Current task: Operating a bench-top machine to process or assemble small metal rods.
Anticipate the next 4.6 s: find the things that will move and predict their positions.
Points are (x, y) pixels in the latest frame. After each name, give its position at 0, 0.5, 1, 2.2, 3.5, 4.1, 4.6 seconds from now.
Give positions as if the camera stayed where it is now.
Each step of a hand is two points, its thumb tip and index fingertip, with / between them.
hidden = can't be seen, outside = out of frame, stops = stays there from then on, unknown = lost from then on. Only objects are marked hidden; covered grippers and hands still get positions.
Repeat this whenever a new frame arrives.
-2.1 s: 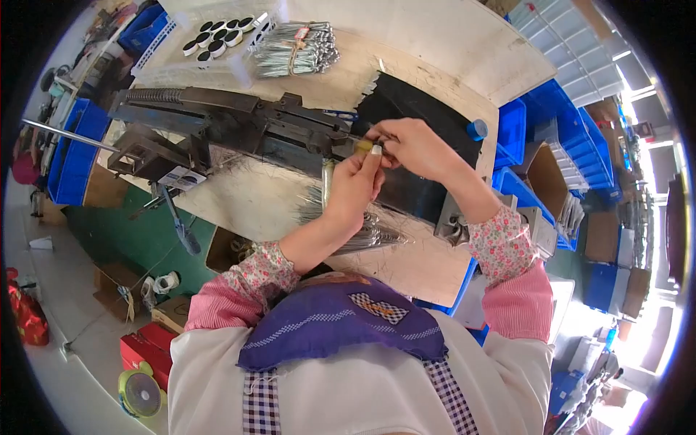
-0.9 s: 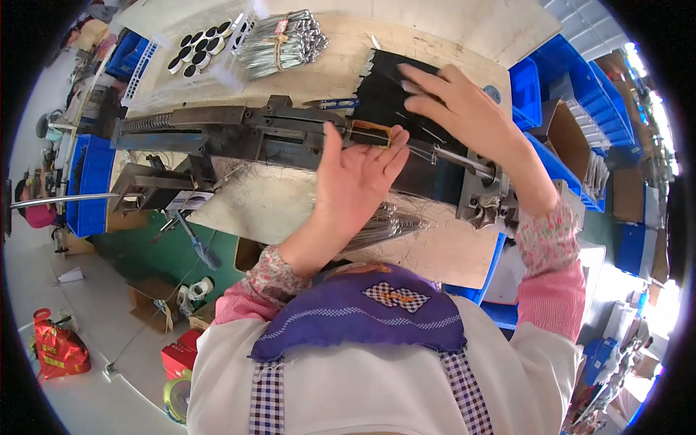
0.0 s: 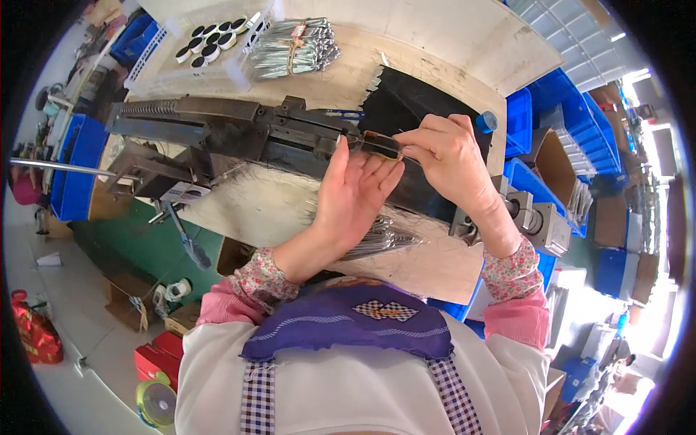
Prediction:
yellow brass bristle holder: (381, 145) (379, 146) (378, 147) (388, 176) stops
flat gray metal plate: (386, 140) (405, 142) hidden (478, 239) (425, 140) (462, 112) (406, 144)
thin metal wire: hidden hidden hidden hidden hidden (427, 177) (377, 141)
thin metal wire: hidden hidden hidden (424, 236) (243, 235) hidden hidden
left hand: (339, 137)/(390, 142) (324, 143)/(372, 150) (342, 136)/(382, 146) (354, 265)/(349, 206) (258, 242)/(284, 259) (417, 189)/(414, 198) (358, 142)/(368, 138)
right hand: (411, 148)/(404, 141) (418, 154)/(417, 132) (411, 174)/(402, 141) (448, 226)/(453, 220) (431, 160)/(435, 156) (440, 138)/(443, 132) (389, 147)/(389, 134)

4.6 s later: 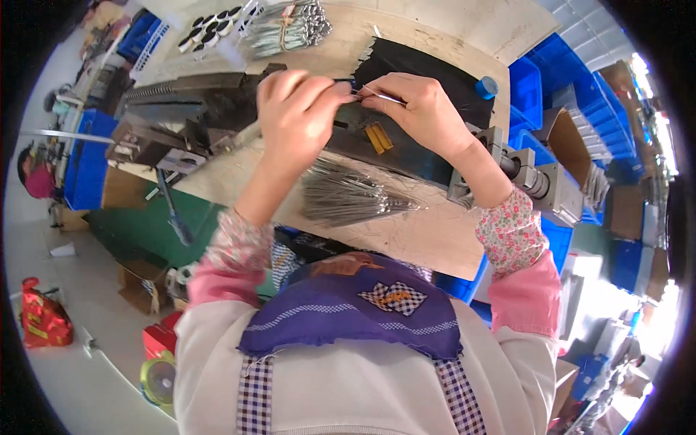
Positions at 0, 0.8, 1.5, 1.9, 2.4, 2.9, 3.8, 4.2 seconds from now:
yellow brass bristle holder: (378, 137) (378, 137) (378, 137) (378, 137) (378, 137) (378, 137) (383, 153) (382, 153)
flat gray metal plate: (388, 98) (400, 59) (393, 88) (348, 80) (378, 88) (384, 107) (394, 145) (389, 150)
white-wrapped clamp lever: (246, 136) (323, 142) (333, 159) (327, 152) (329, 151) (324, 136) (317, 150) (317, 150)
thin metal wire: (357, 96) (368, 102) (378, 108) stops
thin metal wire: hidden hidden hidden hidden hidden hidden (233, 139) (223, 129)
left hand: (336, 97)/(345, 91) (342, 155)/(337, 142) (354, 171)/(348, 156) (350, 163)/(345, 149) (355, 163)/(348, 149) (346, 143)/(332, 136) (221, 149)/(239, 154) (295, 134)/(309, 145)
right hand: (369, 101)/(370, 90) (394, 72)/(412, 86) (393, 102)/(413, 103) (352, 93)/(362, 88) (382, 107)/(397, 102) (374, 163)/(382, 154) (396, 149)/(403, 144) (392, 154)/(398, 143)

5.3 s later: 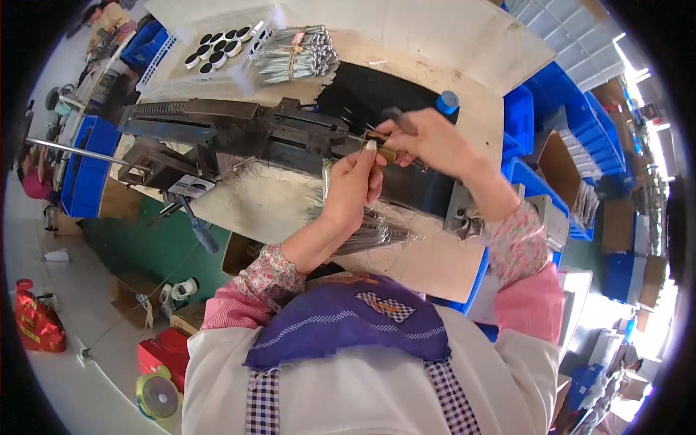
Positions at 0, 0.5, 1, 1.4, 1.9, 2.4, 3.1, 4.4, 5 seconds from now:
yellow brass bristle holder: (383, 149) (371, 142) (367, 145) (371, 141) (368, 141) (368, 147) (386, 171) stops
flat gray metal plate: (400, 121) (398, 121) (366, 135) (376, 134) (379, 129) (385, 170) (389, 211) (415, 164) (398, 106)
blue-handled bender lever: (204, 236) (204, 236) (204, 236) (204, 236) (204, 236) (204, 236) (187, 252) (200, 247) (200, 247)
thin metal wire: (236, 168) (236, 168) (236, 168) (236, 168) (236, 168) (236, 168) (236, 168) (364, 140) (424, 173)
left hand: (369, 150)/(380, 166) (331, 131)/(386, 137) (324, 137)/(375, 138) (325, 132)/(379, 142) (322, 133)/(364, 141) (340, 128)/(366, 145) (192, 242)/(165, 224) (368, 189)/(379, 220) (405, 183)/(399, 195)
right hand: (391, 139)/(384, 137) (413, 140)/(401, 113) (383, 139)/(377, 132) (400, 142)/(391, 137) (397, 145)/(393, 126) (402, 177)/(399, 160) (381, 213)/(386, 205) (424, 165)/(416, 155) (397, 115)/(402, 103)

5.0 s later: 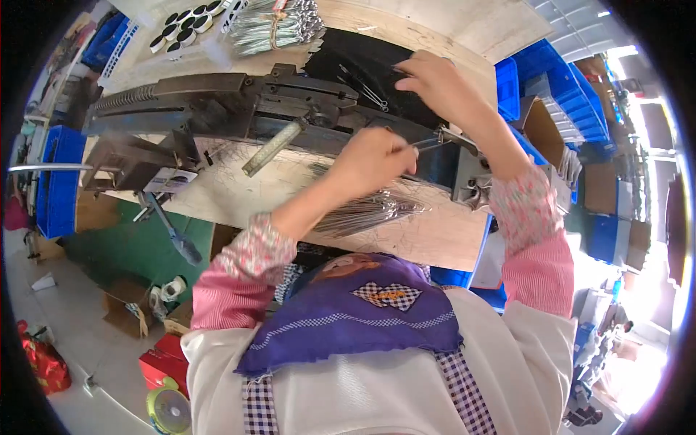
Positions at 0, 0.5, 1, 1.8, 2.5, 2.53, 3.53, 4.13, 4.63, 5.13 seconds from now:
yellow brass bristle holder: (390, 141) (390, 141) (392, 140) (395, 139) (477, 132) (465, 114) (389, 111) (379, 110) stops
flat gray metal plate: (401, 72) (407, 101) (367, 108) (442, 113) (509, 126) (499, 109) (405, 84) (390, 107) (389, 106) (409, 87)
white-wrapped clamp lever: (273, 148) (286, 142) (305, 135) (340, 159) stops
thin metal wire: (426, 142) (349, 83) (371, 95) (400, 113) stops
left hand: (415, 154)/(406, 167) (335, 92)/(346, 80) (287, 104)/(355, 117) (210, 150)/(227, 154) (389, 119)/(393, 133) (397, 120)/(401, 134) (367, 104)/(406, 123) (325, 111)/(382, 109) (327, 101)/(389, 108) (316, 101)/(379, 106)
right hand: (401, 81)/(406, 69) (382, 106)/(383, 93) (366, 111)/(365, 107) (399, 132)/(410, 129) (490, 124)/(486, 116) (483, 112)/(478, 104) (400, 101)/(386, 95) (413, 107)/(406, 95) (413, 113)/(403, 104) (424, 105)/(419, 88)

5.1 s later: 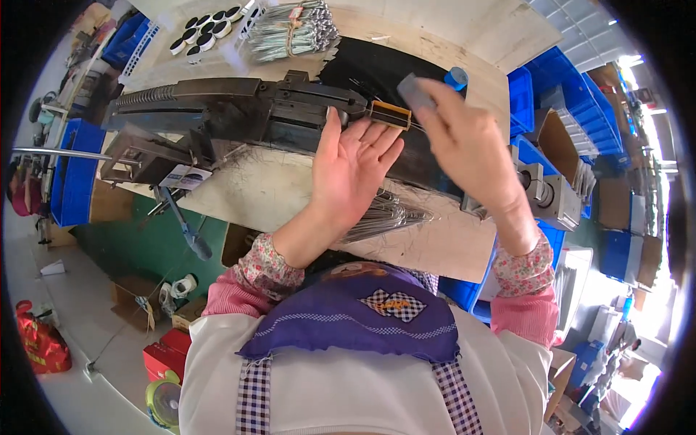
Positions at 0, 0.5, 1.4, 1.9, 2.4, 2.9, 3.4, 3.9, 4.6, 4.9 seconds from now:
yellow brass bristle holder: (389, 114) (391, 124) (402, 136) (402, 136) (402, 136) (402, 136) (402, 136) (405, 138) (407, 139) (414, 128)
flat gray metal plate: (415, 95) hidden hidden hidden (423, 143) (409, 71) (435, 112) (379, 112) hidden hidden
white-wrapped clamp lever: (347, 163) (347, 163) (347, 163) (347, 163) (352, 137) (278, 146) (278, 146) (352, 158) stops
blue-handled bender lever: (197, 243) (197, 243) (151, 258) (190, 251) stops
thin metal wire: hidden hidden hidden hidden (320, 119) (441, 155) (386, 103) (394, 110) (403, 120) (403, 120)
thin metal wire: hidden hidden (431, 189) hidden hidden hidden hidden hidden (228, 155) (233, 159)
left hand: (327, 108)/(388, 113) (343, 99)/(384, 111) (161, 251)/(128, 256) (376, 233)/(379, 228) (338, 146)/(354, 162) (423, 168)/(420, 175) (358, 108)/(368, 102) (367, 153)/(372, 158) (220, 161)/(235, 164) (401, 151)/(406, 171)
right hand: (430, 112)/(425, 95) (417, 137)/(410, 116) (454, 195)/(458, 187) (449, 187)/(451, 178) (436, 140)/(429, 125) (417, 90)/(425, 84) (406, 118)/(403, 109) (374, 117)/(375, 110) (405, 130)/(421, 123) (418, 164)/(428, 157)

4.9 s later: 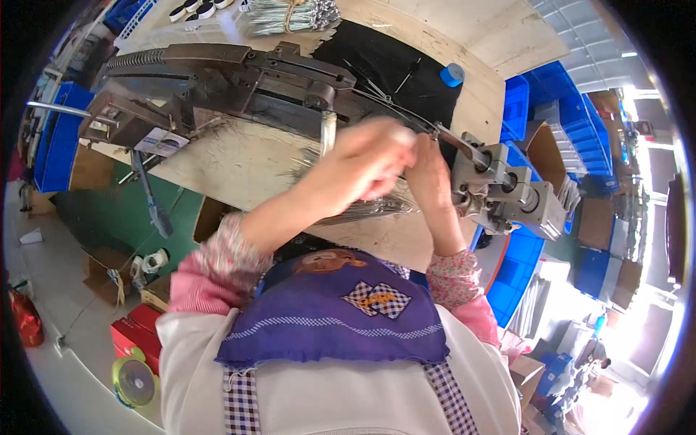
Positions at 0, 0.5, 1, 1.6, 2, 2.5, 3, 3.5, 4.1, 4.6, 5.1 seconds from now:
yellow brass bristle holder: (404, 115) (424, 88) (396, 113) (377, 100) (377, 98) (377, 97) (373, 94) (388, 145) stops
flat gray metal plate: hidden hidden (412, 74) (395, 93) (382, 90) (410, 66) hidden hidden (503, 190) (460, 163) (412, 137)
white-wrapped clamp lever: (328, 133) (328, 133) (328, 133) (328, 133) (328, 133) (328, 133) (328, 133) (328, 133) (328, 133) (328, 133) (268, 99)
thin metal wire: (212, 122) hidden hidden hidden hidden hidden hidden hidden hidden (313, 148) (203, 80)
left hand: (388, 132)/(391, 154) (379, 104)/(386, 121) (371, 101)/(392, 119) (325, 95)/(383, 101) (325, 88)/(382, 94) (320, 84)/(378, 90) (334, 69)/(383, 89) (313, 174)/(339, 147) (167, 207)/(127, 200) (314, 169)/(319, 171) (217, 102)/(232, 94)
right hand: (403, 153)/(414, 147) (437, 99)/(430, 84) (401, 96)/(391, 88) (411, 105)/(402, 89) (403, 101)/(396, 90) (431, 78)/(423, 66) (402, 118)/(404, 102) (364, 186)/(362, 181) (479, 178)/(482, 173) (469, 131)/(463, 115) (429, 135)/(423, 120)

